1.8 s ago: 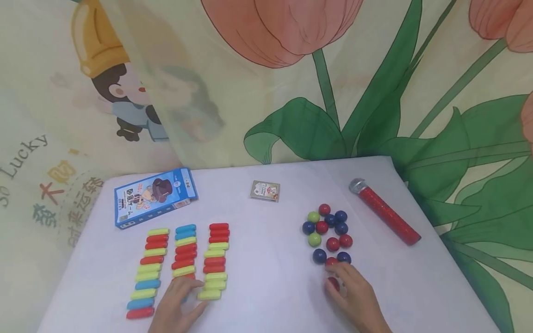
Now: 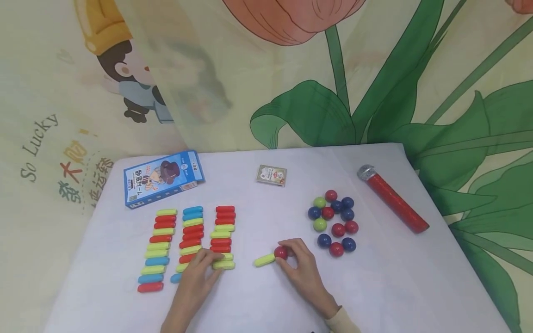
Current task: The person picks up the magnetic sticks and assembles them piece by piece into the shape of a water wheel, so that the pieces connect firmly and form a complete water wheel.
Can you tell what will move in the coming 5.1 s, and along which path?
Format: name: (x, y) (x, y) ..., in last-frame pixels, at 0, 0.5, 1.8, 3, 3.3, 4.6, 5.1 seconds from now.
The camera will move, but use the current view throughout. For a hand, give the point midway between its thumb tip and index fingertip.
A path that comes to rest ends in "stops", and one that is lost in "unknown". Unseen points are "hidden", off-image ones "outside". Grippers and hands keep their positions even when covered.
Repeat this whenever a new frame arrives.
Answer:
red magnetic ball: (281, 253) (277, 247) (273, 247) (272, 248) (272, 247) (268, 244) (267, 245)
yellow-green magnetic stick: (264, 261) (274, 266) (282, 266) (284, 255) (286, 249) (286, 231) (266, 227)
yellow-green magnetic stick: (223, 265) (243, 258) (268, 266) (279, 268) (284, 267) hidden (283, 230)
yellow-green magnetic stick: (225, 257) hidden (226, 258) (258, 260) (264, 264) (271, 266) hidden
red magnetic stick: (221, 249) (221, 249) (221, 249) (223, 249) (225, 252) (255, 255) (270, 264)
red magnetic stick: (221, 241) (221, 241) (221, 241) (221, 241) (221, 241) (232, 243) (254, 254)
left hand: (222, 266) (244, 262) (226, 262) (230, 252) (229, 255) (232, 247) (254, 257)
right hand: (276, 253) (273, 248) (269, 246) (267, 246) (269, 246) (262, 245) (261, 247)

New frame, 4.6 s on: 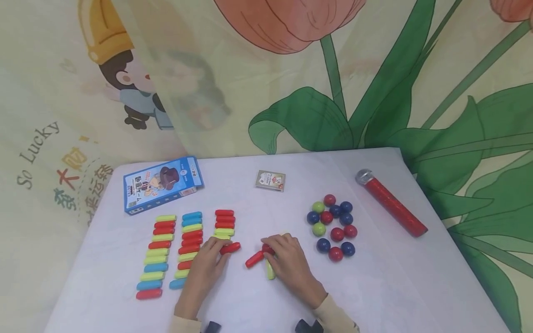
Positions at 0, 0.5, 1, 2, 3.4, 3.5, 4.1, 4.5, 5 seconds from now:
yellow-green magnetic stick: (285, 235) (265, 231) (265, 231) (255, 238) (249, 236) (249, 235) (237, 249) (242, 242) (259, 229)
yellow-green magnetic stick: hidden (282, 234) (282, 234) (267, 232) (265, 233) (266, 233) (272, 235) (279, 238) (275, 241)
yellow-green magnetic stick: (270, 270) hidden hidden (280, 246) (279, 251) (279, 251) (279, 257) stops
red magnetic stick: (254, 259) (269, 268) (269, 270) (277, 263) (272, 272) (273, 273) (266, 275) stops
red magnetic stick: (231, 248) (253, 258) (253, 259) (259, 266) hidden hidden hidden hidden hidden
yellow-green magnetic stick: (222, 237) (222, 237) (223, 239) (249, 254) (236, 257) (236, 257) hidden hidden hidden
red magnetic ball: (336, 254) (336, 254) (336, 254) (336, 254) (293, 249) (293, 251) (293, 261) (292, 265) (293, 265)
dark blue magnetic ball: (323, 245) (323, 245) (323, 245) (323, 245) (323, 245) (323, 245) (290, 228) (290, 231) (290, 233)
left hand: (231, 251) (253, 261) (223, 243) (251, 254) (278, 251) (277, 249) (272, 235) (279, 238) (266, 243)
right hand: (261, 250) (260, 251) (261, 251) (278, 245) (289, 249) (292, 247) (285, 227) (286, 231) (308, 229)

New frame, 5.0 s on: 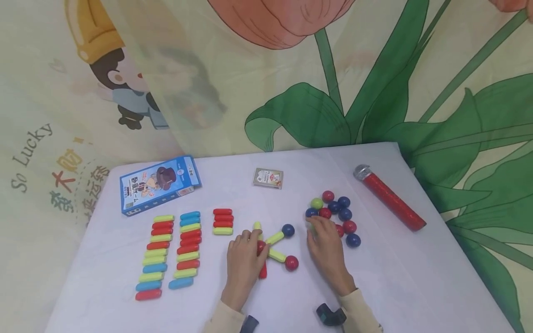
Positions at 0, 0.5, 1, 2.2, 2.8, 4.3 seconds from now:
yellow-green magnetic stick: (257, 228) (276, 239) (279, 237) (275, 241) (276, 257) (275, 258)
yellow-green magnetic stick: (274, 239) (278, 258) (280, 259) (276, 257) (261, 272) (259, 271)
yellow-green magnetic stick: (277, 256) (266, 271) (265, 273) (262, 271) hidden hidden
red magnetic stick: hidden hidden (242, 239) (239, 238) (260, 228) (263, 231)
yellow-green magnetic stick: hidden (257, 230) (257, 226) (255, 228) (274, 238) (276, 242)
red magnetic ball: (291, 263) (267, 288) (266, 287) (261, 285) hidden (224, 262)
dark blue magnetic ball: (288, 230) (294, 264) (293, 264) (289, 263) (259, 288) (256, 285)
green magnetic ball: (311, 225) (300, 230) (295, 231) (290, 236) (291, 265) (289, 269)
red magnetic ball: (339, 230) (339, 230) (339, 230) hidden (300, 235) (292, 237)
left hand: (264, 241) (270, 247) (280, 239) (265, 244) (269, 247) (264, 243)
right hand: (306, 227) (295, 231) (291, 233) (319, 230) (296, 234) (354, 234)

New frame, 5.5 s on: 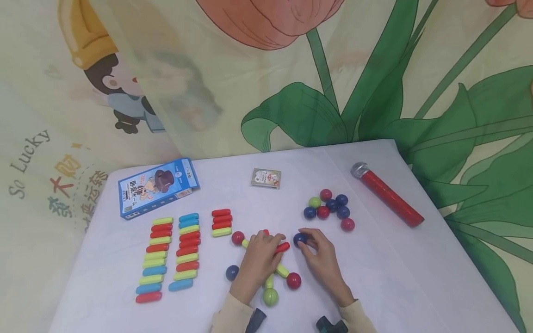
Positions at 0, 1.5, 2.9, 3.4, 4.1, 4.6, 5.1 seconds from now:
yellow-green magnetic stick: (269, 281) hidden hidden (254, 257) stops
yellow-green magnetic stick: (246, 244) (269, 236) (273, 227) (272, 232) (273, 229) stops
red magnetic stick: (266, 232) (284, 247) (288, 242) stops
red magnetic stick: (282, 248) (286, 266) (284, 265) (282, 261) hidden hidden hidden
yellow-green magnetic stick: (282, 271) (271, 280) hidden (264, 266) stops
red magnetic ball: (238, 238) (268, 223) (275, 216) stops
dark blue magnetic ball: (232, 273) (241, 242) (244, 227) stops
green magnetic ball: (270, 297) hidden (237, 267) (240, 269) (238, 257) (238, 257) (235, 261)
red magnetic ball: (293, 280) (268, 297) (261, 287) (258, 286) stops
dark blue magnetic ball: (300, 240) (301, 276) (294, 276) (294, 275) (292, 280) stops
dark blue magnetic ball: (310, 213) (303, 216) (301, 238) stops
left hand: (283, 247) (279, 257) (287, 244) (246, 249) (245, 258) stops
right hand: (298, 239) (298, 220) (297, 234) (295, 236) (264, 256) stops

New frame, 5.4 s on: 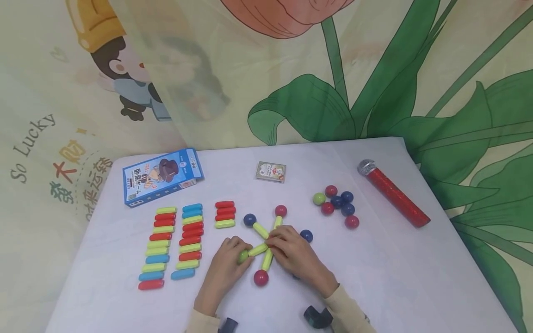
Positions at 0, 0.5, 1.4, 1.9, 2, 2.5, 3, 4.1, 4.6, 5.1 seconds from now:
yellow-green magnetic stick: (261, 230) (261, 230) (261, 230) (261, 232) (261, 232) (259, 233) (259, 235) (259, 242) stops
yellow-green magnetic stick: (277, 223) (277, 223) (277, 223) (279, 228) (278, 228) (277, 228) (275, 228) (272, 231) stops
yellow-green magnetic stick: (224, 224) (224, 224) (226, 223) (244, 230) (243, 230) (244, 236) (243, 241) (241, 256) stops
red magnetic stick: (225, 217) (225, 217) (225, 217) (225, 217) (225, 217) (225, 217) (228, 217) (257, 223) stops
red magnetic ball: (281, 211) (281, 211) (281, 211) (284, 216) (285, 216) (283, 217) (278, 215) (273, 217) stops
dark blue magnetic ball: (250, 220) (250, 220) (250, 220) (252, 219) (252, 219) (250, 220) (247, 224) (246, 230) (246, 231) (242, 232)
green magnetic ball: (243, 256) (242, 252) (242, 252) (240, 252) (240, 253) (238, 252) (239, 259) (239, 269) stops
red magnetic ball: (261, 277) (261, 277) (261, 277) (254, 279) (254, 280) (251, 280) (260, 284) (266, 289) stops
left hand: (251, 255) (253, 251) (227, 228) (240, 233) (240, 234) (236, 233) (226, 220) (255, 227) (257, 228) (241, 214)
right hand: (266, 248) (252, 251) (272, 242) (269, 249) (269, 249) (267, 250) (268, 250) (268, 253) (273, 226) (271, 231)

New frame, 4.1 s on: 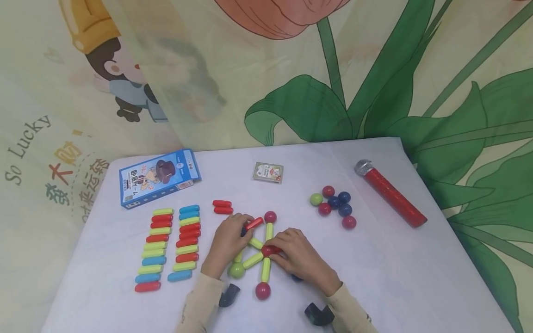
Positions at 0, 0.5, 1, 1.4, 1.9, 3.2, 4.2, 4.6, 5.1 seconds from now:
yellow-green magnetic stick: (252, 260) (252, 260) (252, 260) (252, 261) (254, 265) (263, 272) (263, 272) (261, 275) (261, 276)
yellow-green magnetic stick: (256, 243) (254, 243) (254, 243) (252, 242) (251, 247) (250, 259) stops
yellow-green magnetic stick: (269, 232) (269, 233) (269, 233) (268, 232) (264, 234) (256, 242) (256, 242) (254, 245) (251, 243)
red magnetic stick: (284, 243) (284, 243) hidden hidden hidden (272, 236) (271, 237) (266, 237) (264, 232)
yellow-green magnetic stick: (266, 270) (265, 271) (265, 271) (266, 271) (269, 274) (280, 267) (280, 267) (278, 271) hidden
yellow-green magnetic stick: (238, 257) (238, 254) (238, 254) (237, 252) (238, 258) (247, 278) (247, 278) (244, 281) (243, 282)
red magnetic stick: (254, 224) (255, 223) (254, 225) (254, 226) hidden (239, 252) hidden hidden (237, 249)
red magnetic stick: (223, 210) (223, 210) (228, 211) (228, 214) (267, 216) (262, 224) (258, 226) stops
red magnetic ball: (270, 217) (269, 217) (268, 218) (267, 218) hidden (247, 227) (245, 230) (243, 231) (240, 232)
dark blue magnetic ball: (243, 231) (243, 232) (239, 233) (238, 233) (236, 241) (233, 265) stops
green magnetic ball: (236, 270) (236, 270) (236, 270) (236, 270) (239, 277) (260, 292) (260, 292) (257, 296) (257, 296)
red magnetic ball: (263, 290) (263, 291) (263, 291) (263, 291) (270, 293) (293, 282) (293, 282) (290, 285) (288, 288)
dark blue magnetic ball: (297, 277) (297, 273) (297, 273) hidden hidden hidden hidden hidden (298, 240)
dark blue magnetic ball: hidden hidden hidden (301, 241) (296, 236) (281, 222) (279, 222) (271, 221) (271, 222)
left hand: (252, 228) (254, 228) (238, 215) (231, 216) (267, 218) (261, 225) (257, 226) (256, 227) (227, 204)
right hand: (265, 254) (270, 227) (268, 232) (262, 258) (261, 259) (276, 225) (276, 225) (270, 223) (261, 252)

